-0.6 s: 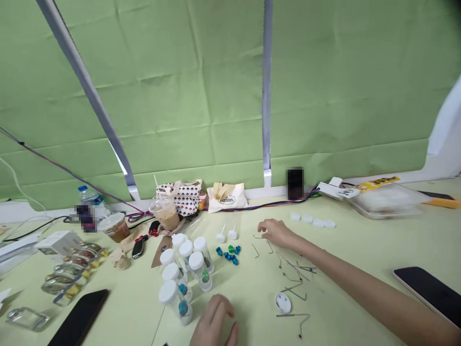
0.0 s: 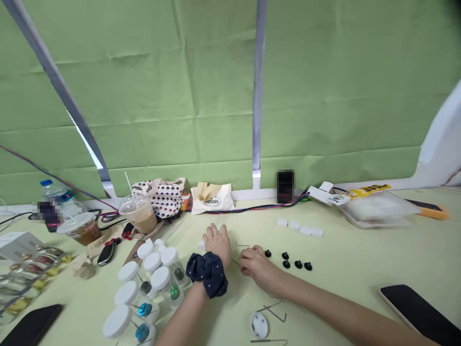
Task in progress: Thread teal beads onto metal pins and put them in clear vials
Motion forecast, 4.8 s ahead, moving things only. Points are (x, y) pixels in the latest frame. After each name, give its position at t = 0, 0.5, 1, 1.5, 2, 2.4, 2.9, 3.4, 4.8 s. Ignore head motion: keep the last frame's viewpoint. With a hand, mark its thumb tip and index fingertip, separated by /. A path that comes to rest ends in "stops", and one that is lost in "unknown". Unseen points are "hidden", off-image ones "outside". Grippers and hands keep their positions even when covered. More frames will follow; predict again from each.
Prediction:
teal bead: hidden hidden hidden hidden (217, 280) (223, 295) (234, 315) (237, 330) (239, 344)
thin metal pin: hidden hidden hidden hidden hidden hidden (265, 297) (251, 325) (248, 340)
left hand: (223, 237)/(224, 229) (229, 247)/(232, 234) (213, 281)/(218, 263) (217, 279)/(219, 273) (221, 285)/(222, 279) (229, 304)/(225, 288) (240, 334)/(238, 307) (235, 338)/(243, 315) outside/(253, 336)
right hand: (243, 267)/(244, 276) (256, 270)/(249, 277) (272, 265)/(270, 273) (314, 329)/(315, 326) (273, 296)/(273, 294) (269, 294)/(264, 293) (265, 287)/(261, 283) (253, 305)/(244, 300) (248, 317)/(238, 311)

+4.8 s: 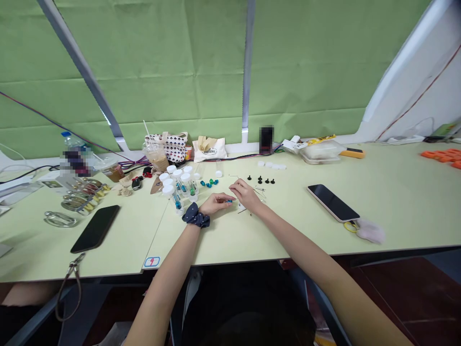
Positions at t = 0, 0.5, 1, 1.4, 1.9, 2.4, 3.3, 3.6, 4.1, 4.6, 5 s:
teal bead: (229, 201) (226, 196) (224, 192) (223, 192) (224, 191) (225, 194) (231, 201) stops
thin metal pin: (233, 199) (230, 189) (225, 184) (225, 183) (224, 183) (224, 186) (229, 190) stops
left hand: (232, 205)/(236, 200) (229, 200)/(230, 195) (226, 198)/(227, 189) (226, 197)/(226, 189) (226, 197)/(226, 189) (227, 197)/(228, 191) (231, 203)/(232, 200) stops
right hand: (233, 189)/(228, 190) (251, 178)/(249, 179) (263, 183)/(259, 182) (252, 197)/(250, 196) (252, 200)/(252, 201) (248, 195)/(246, 197) (246, 206)/(246, 209) stops

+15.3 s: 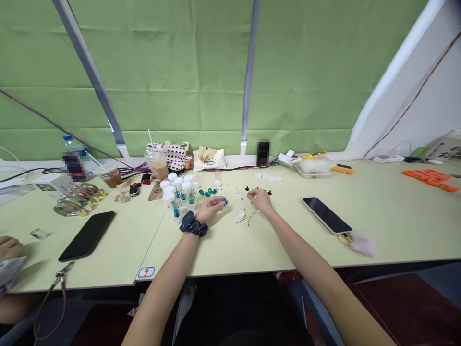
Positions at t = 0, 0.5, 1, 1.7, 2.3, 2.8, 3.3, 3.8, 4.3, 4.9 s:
small black cap: (247, 188) (246, 188) (226, 197) stops
left hand: (224, 203)/(226, 199) (221, 200)/(223, 194) (219, 200)/(219, 193) (223, 204)/(223, 198) (222, 203)/(222, 198) (222, 203)/(222, 197) (222, 203)/(221, 197) (220, 201)/(220, 195) (222, 202)/(221, 195) (222, 202)/(218, 188)
right hand: (249, 196)/(247, 196) (247, 187)/(247, 188) (226, 198)/(227, 198) (227, 204)/(228, 204) (227, 200)/(229, 198) (229, 195)/(230, 196) (229, 192)/(230, 204) (228, 195)/(228, 203) (230, 191)/(228, 201) (229, 194)/(227, 196)

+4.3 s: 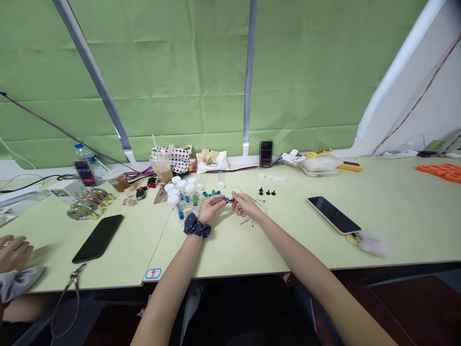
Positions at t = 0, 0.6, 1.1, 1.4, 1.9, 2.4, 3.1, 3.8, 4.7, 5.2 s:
right hand: (233, 192)/(231, 202) (232, 195)/(230, 197) (231, 197)/(231, 195) (231, 196)/(230, 195) (230, 198)/(229, 195) (230, 197)/(228, 196) (230, 197)/(229, 197) (229, 203)/(230, 199) stops

